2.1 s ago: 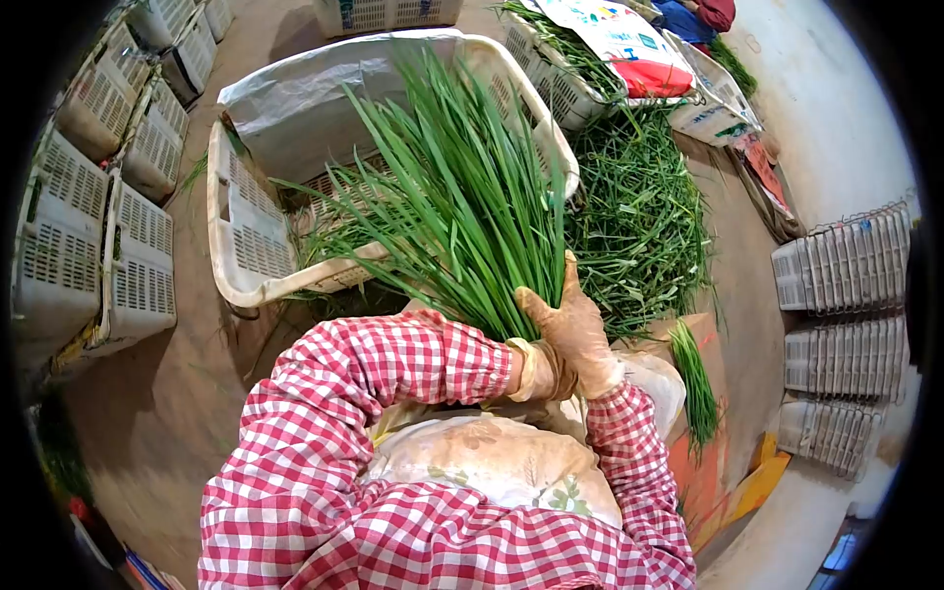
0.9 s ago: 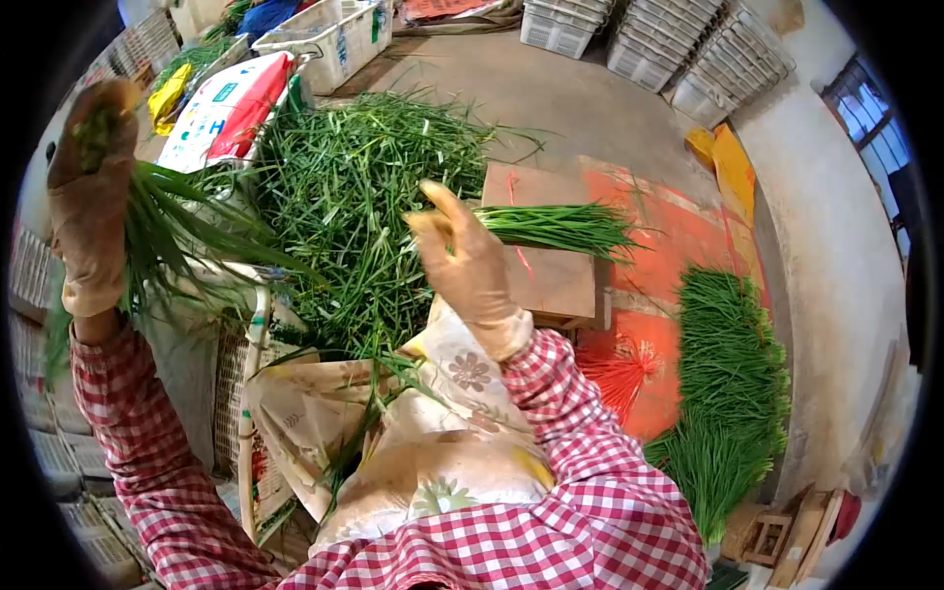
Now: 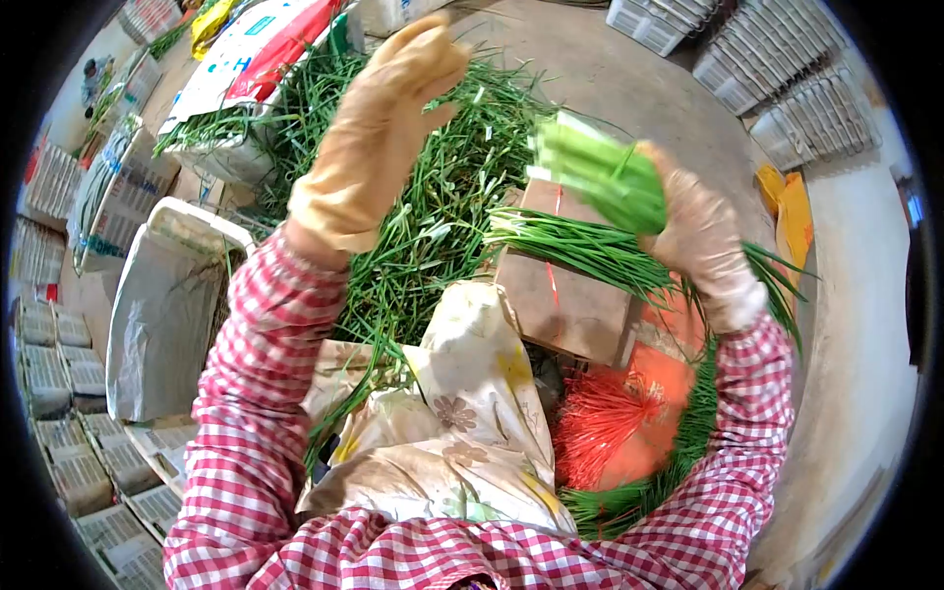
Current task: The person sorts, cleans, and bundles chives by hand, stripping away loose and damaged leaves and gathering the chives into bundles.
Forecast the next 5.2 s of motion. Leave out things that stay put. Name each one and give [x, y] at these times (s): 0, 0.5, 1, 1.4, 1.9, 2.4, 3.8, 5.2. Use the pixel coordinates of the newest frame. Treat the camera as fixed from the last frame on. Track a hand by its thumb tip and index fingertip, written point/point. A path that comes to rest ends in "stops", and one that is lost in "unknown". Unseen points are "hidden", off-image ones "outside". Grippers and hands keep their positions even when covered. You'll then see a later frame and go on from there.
bunch of green chives: [637, 199] [571, 232] [564, 228] [570, 225] [592, 236] stops
bunch of green chives: [222, 418] [222, 418] [222, 418] [222, 418] [250, 349] [270, 346] [255, 361] [178, 338]
left hand: [390, 49]/[443, 28] [322, 355]/[290, 330] [389, 199]/[381, 210] [167, 284]/[179, 281] [261, 342]/[242, 335] [286, 374]/[260, 349] [254, 369]/[263, 362] [199, 326]/[219, 292]
right hand: [646, 225]/[642, 147] [540, 268]/[555, 191] [561, 273]/[560, 204] [547, 257]/[556, 203] [477, 221]/[486, 174] [488, 213]/[487, 170] [211, 293]/[208, 273] [203, 325]/[217, 296]

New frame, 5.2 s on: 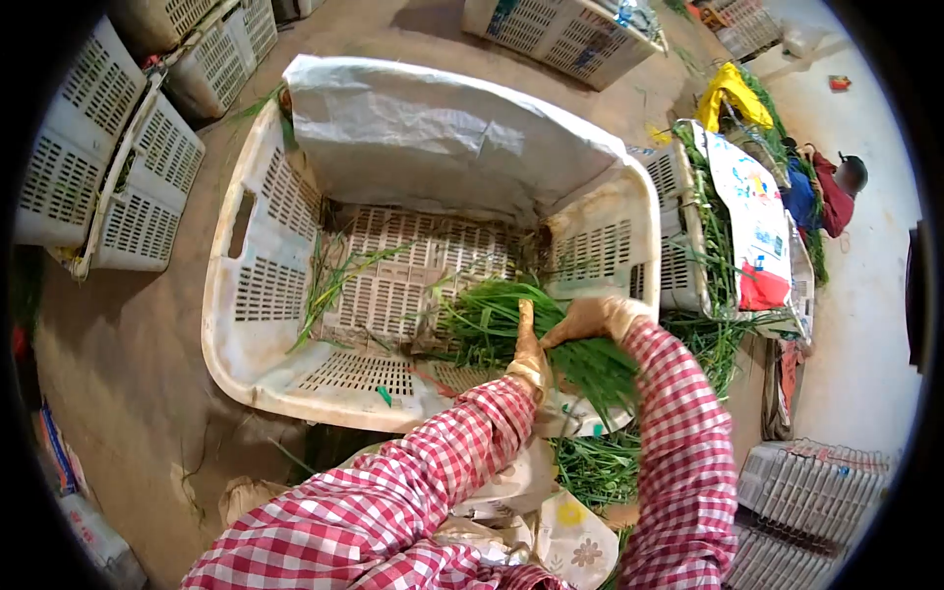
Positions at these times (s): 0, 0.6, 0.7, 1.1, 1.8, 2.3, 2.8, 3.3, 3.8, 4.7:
bunch of green chives: [543, 336] [614, 328] [653, 332] [605, 528] [460, 490] [455, 491] [450, 472] [446, 453] hidden hidden
left hand: [519, 298]/[561, 316] [589, 473]/[629, 449] [568, 494]/[601, 466] outside/[471, 561] outside/[384, 571] [368, 579]/[376, 551] unknown
right hand: [542, 340]/[568, 336] [562, 486]/[623, 465] [528, 536]/[599, 520] [657, 578]/[627, 523] [717, 542]/[709, 539] [562, 569]/[578, 527] [717, 581]/[711, 563] [589, 527]/[599, 516] [592, 548]/[603, 540] [542, 575]/[532, 583]

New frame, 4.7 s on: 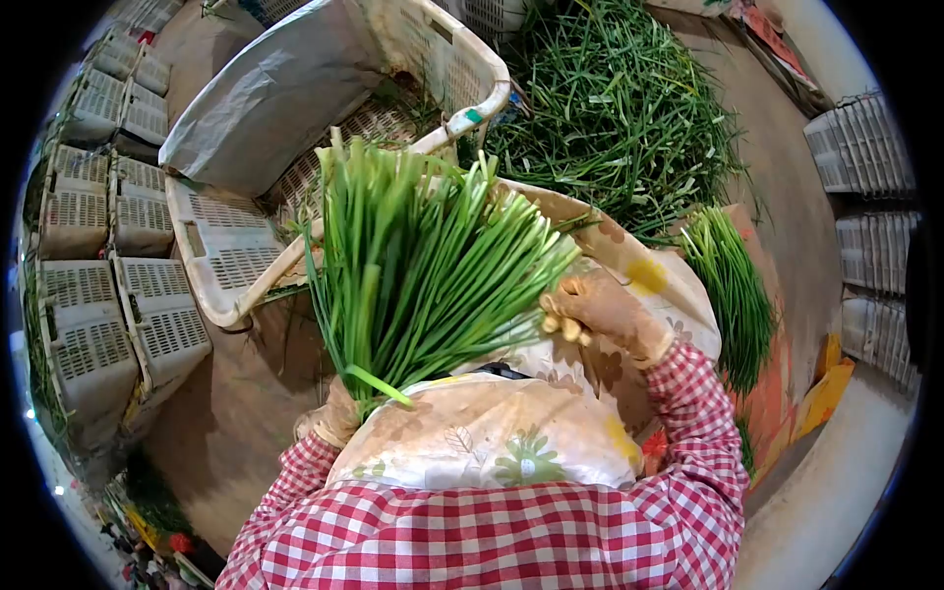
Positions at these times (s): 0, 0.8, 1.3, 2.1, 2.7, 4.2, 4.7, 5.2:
bunch of green chives: hidden [415, 274] [419, 271] [411, 262] [418, 266] [411, 269] [394, 268] [409, 266]
right hand: [544, 297]/[549, 319] [473, 161]/[471, 174] [747, 82]/[718, 81] [432, 297]/[451, 295] [651, 137]/[623, 139] [530, 270]/[527, 288] [412, 243]/[421, 267] [444, 151]/[459, 180]

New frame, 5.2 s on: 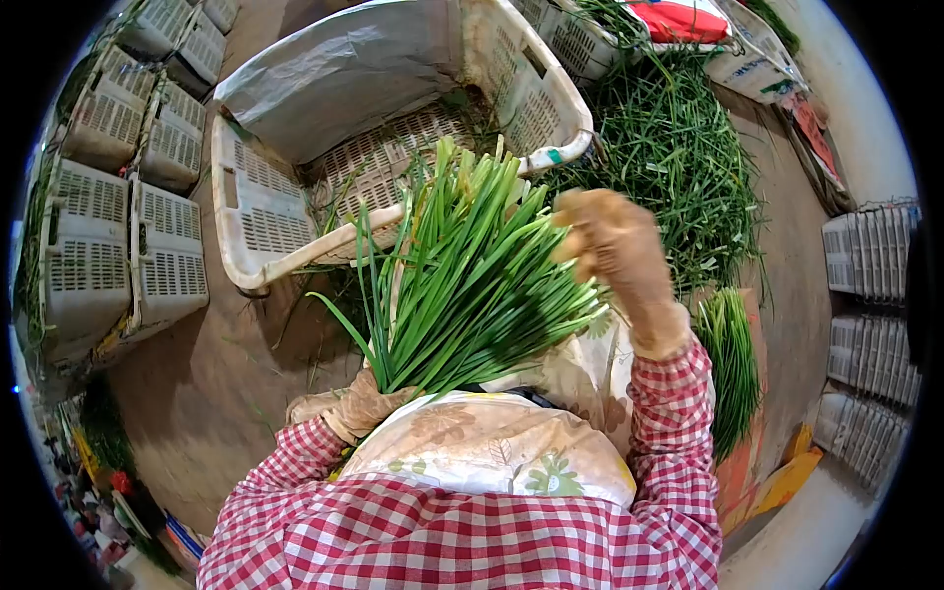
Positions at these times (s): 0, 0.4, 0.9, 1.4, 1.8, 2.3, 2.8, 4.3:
bunch of green chives: [465, 280] [469, 278] [483, 288] [554, 328] [534, 327] [545, 320] [517, 322] [452, 269]
left hand: [418, 395]/[415, 356] [418, 395]/[413, 358] [437, 410]/[427, 336] [436, 380]/[474, 335] [398, 306]/[437, 283] [454, 385]/[466, 311] [416, 319]/[471, 301] [334, 335]/[402, 284]
right hand: [567, 194]/[561, 221] [745, 183]/[727, 185] [587, 278]/[545, 265] [610, 285]/[560, 264] [625, 285]/[572, 262] [630, 277]/[573, 256] [669, 261]/[616, 240] [683, 234]/[696, 224]

